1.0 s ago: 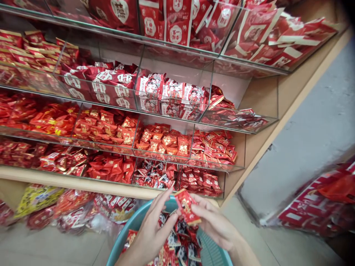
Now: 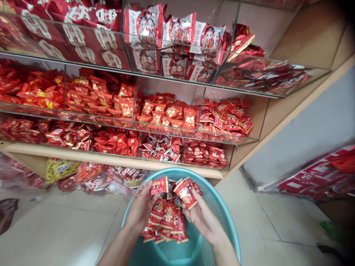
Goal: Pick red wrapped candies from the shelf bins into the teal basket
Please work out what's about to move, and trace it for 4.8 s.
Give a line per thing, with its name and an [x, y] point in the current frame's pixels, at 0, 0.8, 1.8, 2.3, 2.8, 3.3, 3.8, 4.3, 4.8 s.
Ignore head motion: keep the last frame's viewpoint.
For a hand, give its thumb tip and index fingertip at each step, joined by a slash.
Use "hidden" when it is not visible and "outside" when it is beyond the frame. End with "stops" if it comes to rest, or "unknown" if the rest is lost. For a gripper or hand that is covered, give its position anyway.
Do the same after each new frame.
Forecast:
red wrapped candy: [186, 194] [178, 205] [174, 208] [175, 206] [177, 194] [175, 190] [174, 186] [169, 189] [169, 189]
red wrapped candy: [159, 186] [171, 212] hidden hidden hidden hidden hidden hidden hidden
red wrapped candy: hidden hidden hidden hidden [201, 167] [182, 190] [181, 189] [177, 193] [177, 195]
left hand: [153, 183]/[152, 184] [171, 200]/[170, 192] [176, 203]/[171, 196] [177, 202]/[170, 196] [176, 190]/[172, 184] [177, 183]/[177, 180] [184, 184]/[177, 182] [181, 188]/[170, 186] [180, 189]/[171, 187]
right hand: [191, 191]/[185, 191] [182, 203]/[181, 196] [215, 123]/[221, 119] [229, 113]/[226, 116] [201, 148]/[201, 156] [181, 172]/[183, 179] [200, 144]/[197, 147] [201, 129]/[200, 124] [204, 123]/[204, 114]

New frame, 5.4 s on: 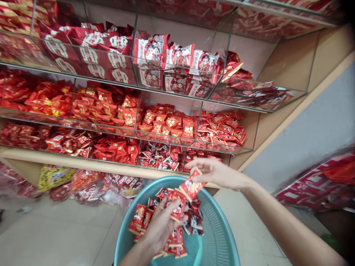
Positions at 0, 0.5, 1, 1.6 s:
red wrapped candy: [192, 185] [182, 207] [177, 205] [188, 217]
left hand: [180, 199]/[173, 197] [177, 196]/[182, 195] [179, 202]/[175, 193] [190, 226]/[180, 200]
right hand: [193, 179]/[186, 169] [179, 204]/[171, 188] [176, 188]/[175, 176] [183, 217]/[182, 205]

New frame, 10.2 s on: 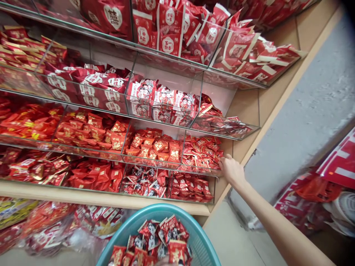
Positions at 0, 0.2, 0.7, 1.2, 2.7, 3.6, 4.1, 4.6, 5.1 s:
small stack of red wrapped candies: hidden hidden hidden [174, 250] [160, 234] [165, 243] [154, 236] [154, 239] [154, 245]
red wrapped candy: hidden hidden [223, 160] [221, 157] [174, 228] [180, 216] [163, 238] hidden hidden
right hand: [220, 161]/[222, 165] [220, 160]/[222, 165] [227, 160]/[227, 164] [227, 161]/[226, 166] [185, 232]/[179, 231] [189, 229]/[184, 226] [170, 262]/[166, 251] [187, 237]/[181, 238] [203, 158]/[210, 149]

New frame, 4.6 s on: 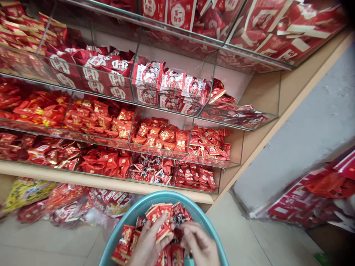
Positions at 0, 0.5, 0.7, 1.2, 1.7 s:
left hand: [169, 215]/[166, 216] [170, 219]/[164, 222] [167, 219]/[161, 220] [161, 217]/[155, 214] [147, 210]/[164, 208]
right hand: [192, 222]/[186, 222] [210, 149]/[218, 140] [207, 149]/[214, 143] [210, 156]/[219, 146] [160, 230]/[167, 210]

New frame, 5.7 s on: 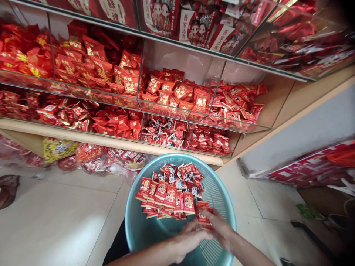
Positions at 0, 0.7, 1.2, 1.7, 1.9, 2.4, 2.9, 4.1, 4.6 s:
small stack of red wrapped candies: [204, 216] [202, 217] [201, 213] [200, 212] [201, 213] [201, 209] [199, 211] stops
left hand: [211, 238]/[211, 223] [207, 235]/[206, 219] [207, 235]/[205, 220] [205, 233]/[201, 223] [205, 233]/[201, 222] [204, 233]/[199, 222] [203, 233]/[200, 222] [203, 232]/[198, 221] [200, 226]/[196, 221]
right hand: [199, 209]/[201, 209] [199, 214]/[197, 207] [203, 214]/[197, 205] [205, 211]/[200, 213] [207, 206]/[202, 210] [205, 196]/[201, 199] [198, 199]/[198, 204] [201, 196]/[202, 204] [200, 201]/[200, 204]

